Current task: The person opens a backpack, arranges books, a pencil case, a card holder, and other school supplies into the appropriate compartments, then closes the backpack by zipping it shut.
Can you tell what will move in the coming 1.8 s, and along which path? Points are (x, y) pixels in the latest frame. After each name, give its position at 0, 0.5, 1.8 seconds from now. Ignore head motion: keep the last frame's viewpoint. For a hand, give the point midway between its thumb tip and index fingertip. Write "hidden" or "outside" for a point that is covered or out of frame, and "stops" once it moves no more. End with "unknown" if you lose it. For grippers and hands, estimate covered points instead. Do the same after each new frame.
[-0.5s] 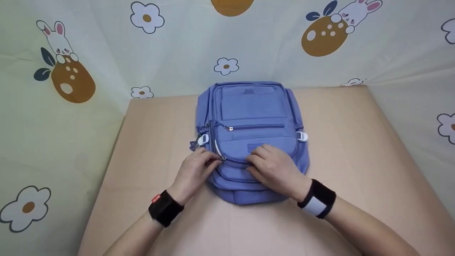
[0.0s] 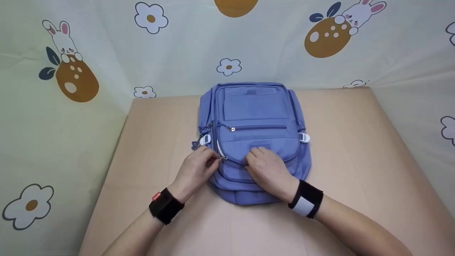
left hand: (215, 162) (207, 143) (208, 127)
right hand: (246, 166) (246, 167) (229, 160)

